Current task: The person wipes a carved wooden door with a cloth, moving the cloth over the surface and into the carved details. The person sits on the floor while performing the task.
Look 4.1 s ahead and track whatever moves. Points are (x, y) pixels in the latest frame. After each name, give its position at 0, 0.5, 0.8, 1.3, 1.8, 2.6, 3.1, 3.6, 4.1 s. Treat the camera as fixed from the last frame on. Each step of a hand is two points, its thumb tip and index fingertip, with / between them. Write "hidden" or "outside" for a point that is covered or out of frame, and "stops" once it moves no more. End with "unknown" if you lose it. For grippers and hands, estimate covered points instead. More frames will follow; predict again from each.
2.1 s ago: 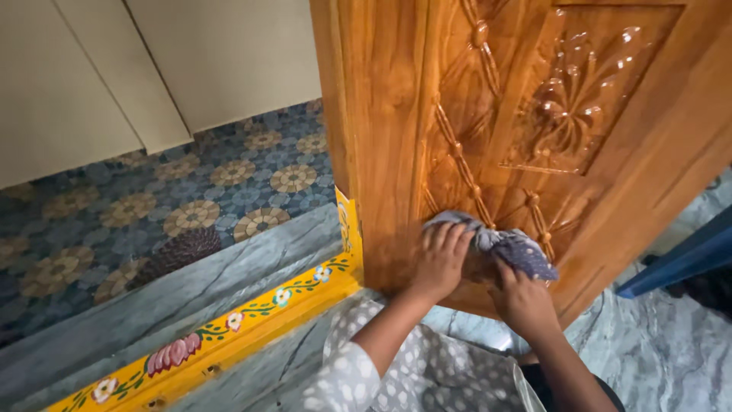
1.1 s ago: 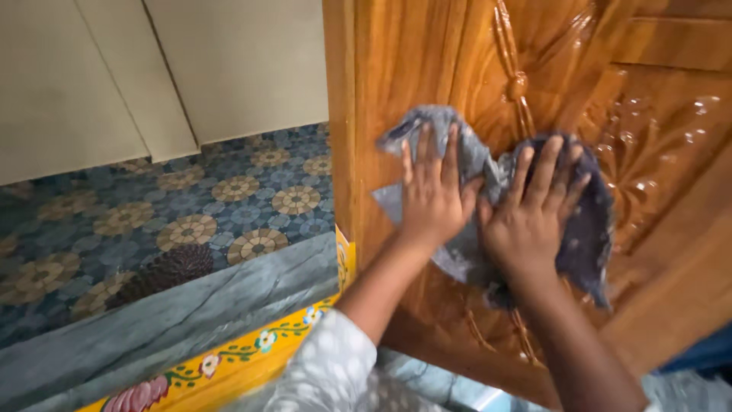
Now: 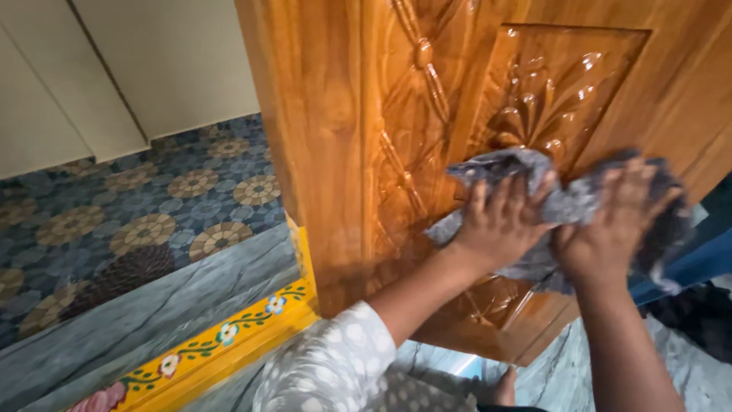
blue-grey patterned cloth: (563, 212) (549, 272) (518, 302) (444, 230) (352, 257) (459, 306) (458, 316) (509, 174) (497, 243)
left hand: (550, 227)/(546, 185) (542, 289)/(558, 267) (509, 316)/(525, 298) (414, 238)/(393, 215) (344, 235)/(339, 223) (443, 310)/(438, 298) (441, 320)/(437, 303) (483, 177)/(446, 127) (474, 248)/(458, 215)
right hand: (566, 213)/(608, 171) (559, 271)/(632, 272) (522, 310)/(586, 318) (430, 225)/(477, 203) (322, 258)/(319, 234) (448, 301)/(478, 285) (450, 306)/(473, 282) (506, 180)/(562, 132) (488, 239)/(533, 208)

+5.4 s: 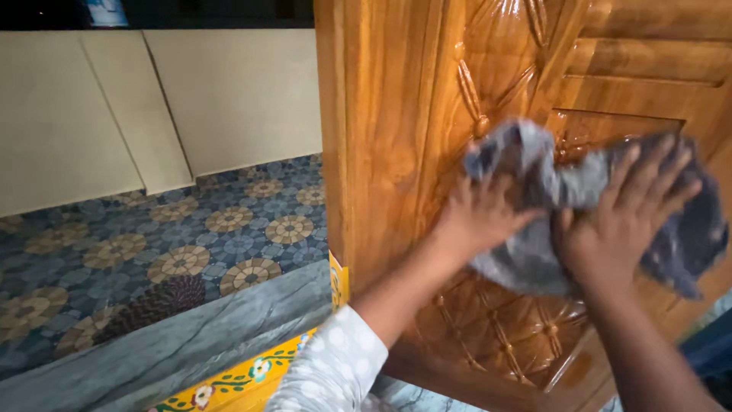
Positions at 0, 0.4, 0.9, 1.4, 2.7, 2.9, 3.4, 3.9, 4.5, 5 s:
blue-grey patterned cloth: (578, 204) (484, 164) (442, 211) (613, 168) (671, 342) (645, 371) (644, 228) (503, 174) (418, 271) (490, 290)
left hand: (541, 216)/(520, 157) (453, 173)/(399, 117) (436, 231)/(393, 214) (601, 207)/(564, 144) (650, 362)/(644, 341) (624, 386)/(613, 373) (578, 260)/(581, 229) (469, 172)/(428, 134) (395, 268)/(367, 256) (468, 298)/(434, 272)
right hand: (553, 206)/(626, 150) (460, 147)/(506, 85) (425, 209)/(404, 165) (603, 158)/(625, 93) (694, 332)/outside (657, 351)/(720, 352) (624, 221)/(722, 195) (485, 160)/(525, 114) (395, 260)/(394, 223) (465, 285)/(460, 249)

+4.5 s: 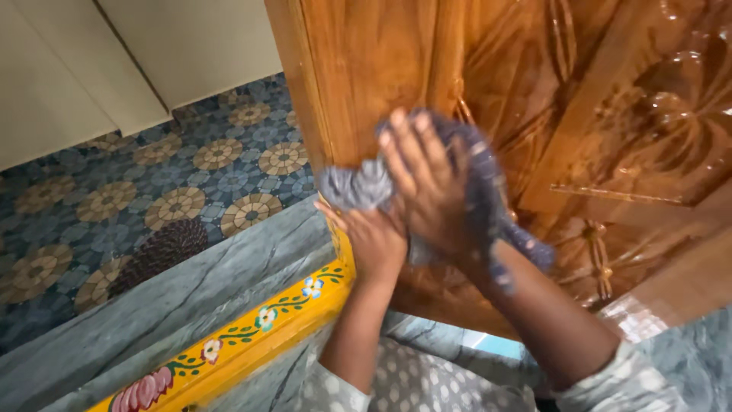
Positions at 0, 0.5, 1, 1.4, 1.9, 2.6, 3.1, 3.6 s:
blue-grey patterned cloth: (429, 200) (525, 216) outside outside outside (588, 271) (498, 138) (459, 30)
left hand: (400, 198)/(361, 184) (493, 225)/(449, 195) outside outside (723, 175)/outside (598, 308)/(581, 281) (362, 80)/(362, 35) (420, 41)/outside
right hand: (398, 190)/(393, 140) (493, 213)/(488, 169) outside outside outside (615, 310)/(629, 275) (639, 76)/outside outside

